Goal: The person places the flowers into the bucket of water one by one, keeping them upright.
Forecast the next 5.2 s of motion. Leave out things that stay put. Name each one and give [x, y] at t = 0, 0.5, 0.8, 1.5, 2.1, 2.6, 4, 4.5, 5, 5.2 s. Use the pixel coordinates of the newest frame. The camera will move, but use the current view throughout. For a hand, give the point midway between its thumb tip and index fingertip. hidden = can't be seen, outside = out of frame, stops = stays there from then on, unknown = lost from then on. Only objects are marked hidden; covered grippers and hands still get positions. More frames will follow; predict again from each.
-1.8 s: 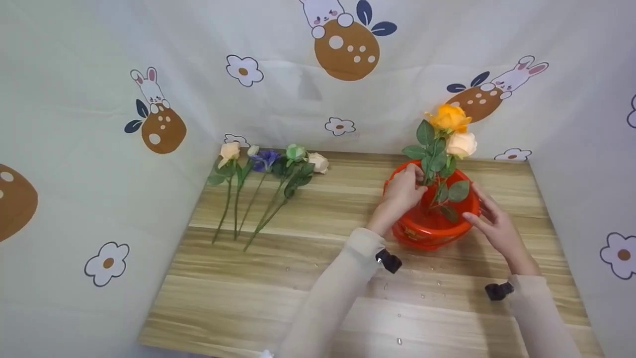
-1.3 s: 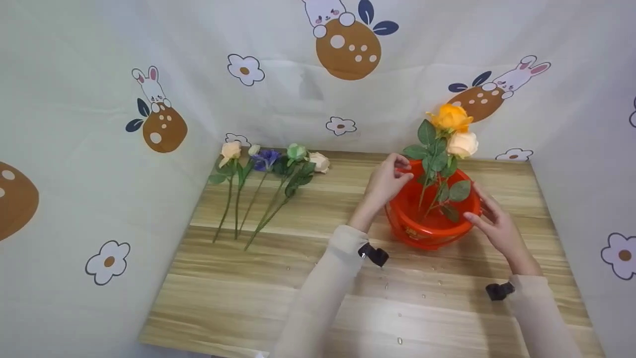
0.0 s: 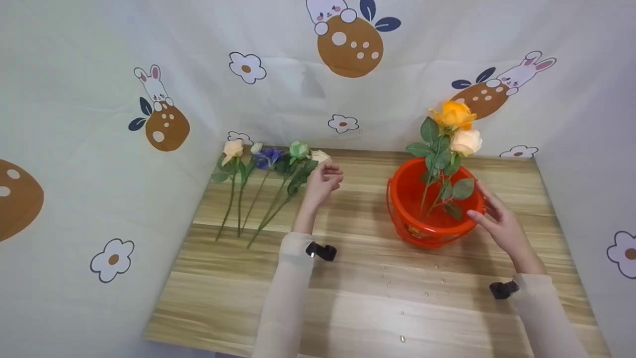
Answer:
cream white rose: [293, 191] [293, 191] [293, 191] [297, 192] [302, 191] [300, 193] [315, 183] [321, 175] [326, 167] [328, 163]
left hand: [337, 175] [306, 184] [291, 191] [283, 204] [295, 215] [296, 216] [310, 204] [314, 197] [319, 191] [321, 189]

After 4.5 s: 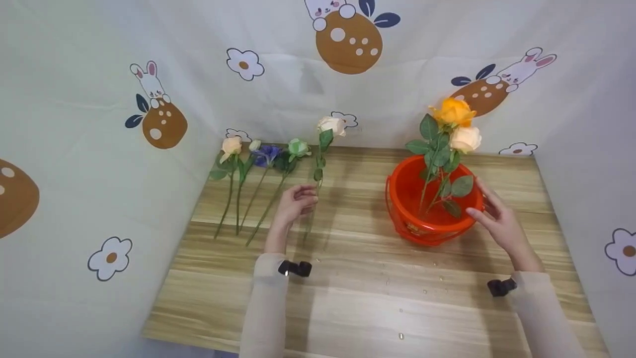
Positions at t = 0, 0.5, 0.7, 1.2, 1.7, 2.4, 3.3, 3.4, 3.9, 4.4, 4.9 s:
cream white rose: [319, 174] [323, 166] [325, 162] [337, 155] [356, 144] [386, 131] [419, 134] [422, 139] [446, 151] [458, 161] [465, 170]
left hand: [313, 195] [317, 189] [320, 187] [330, 180] [349, 172] [381, 165] [413, 168] [415, 171] [432, 184] [440, 195] [440, 198]

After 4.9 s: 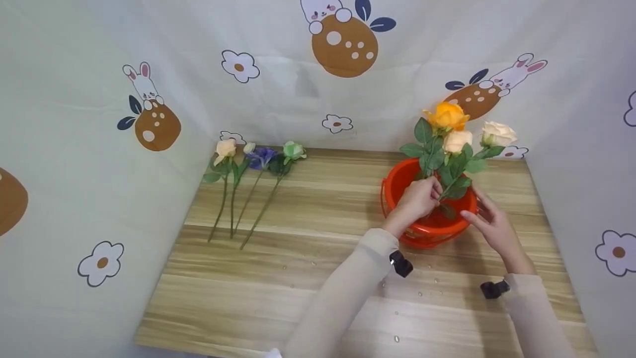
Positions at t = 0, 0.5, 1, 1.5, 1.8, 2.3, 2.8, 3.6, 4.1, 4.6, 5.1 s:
left hand: [435, 201] [433, 205] [432, 207] [428, 201] [426, 203] [423, 202] [424, 203] [404, 176] [373, 169] [343, 173] [321, 179]

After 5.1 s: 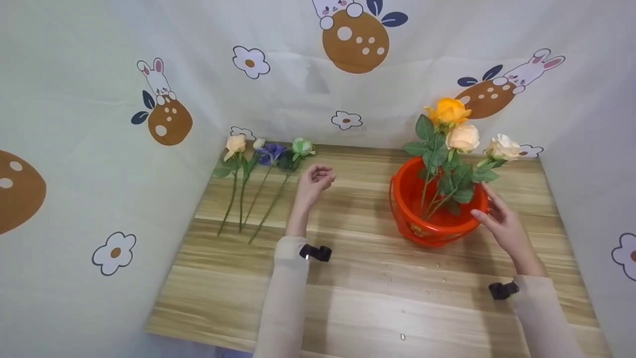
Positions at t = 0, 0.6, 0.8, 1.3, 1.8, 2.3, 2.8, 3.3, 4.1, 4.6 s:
pale green rose: [280, 189] [280, 189] [280, 189] [285, 187] [300, 190] [303, 190] [302, 184] [307, 177] [325, 165] [340, 144]
left hand: [329, 175] [303, 178] [294, 178] [285, 186] [293, 193] [297, 194] [298, 187] [301, 179] [312, 164] [323, 151]

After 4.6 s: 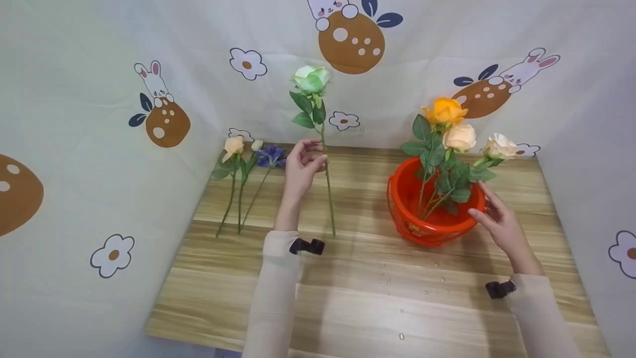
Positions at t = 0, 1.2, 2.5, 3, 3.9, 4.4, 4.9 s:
pale green rose: [324, 143] [358, 114] [424, 150] [461, 167] [476, 175] stops
left hand: [320, 151] [357, 128] [422, 161] [448, 188] [448, 195] [447, 184] [420, 170]

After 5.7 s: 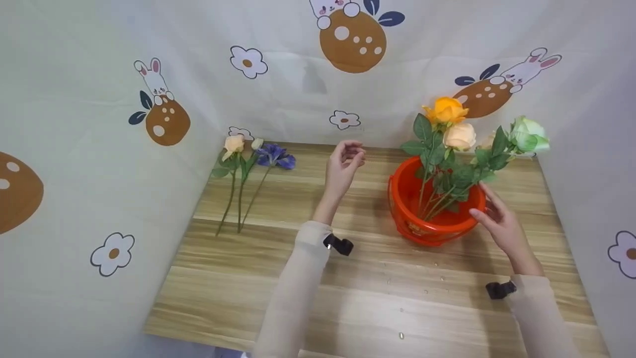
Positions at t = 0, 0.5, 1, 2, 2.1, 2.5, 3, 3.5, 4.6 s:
left hand: [358, 152] [320, 152] [286, 160] [253, 176] [253, 177] [253, 183] [258, 189] [264, 196] [269, 195]

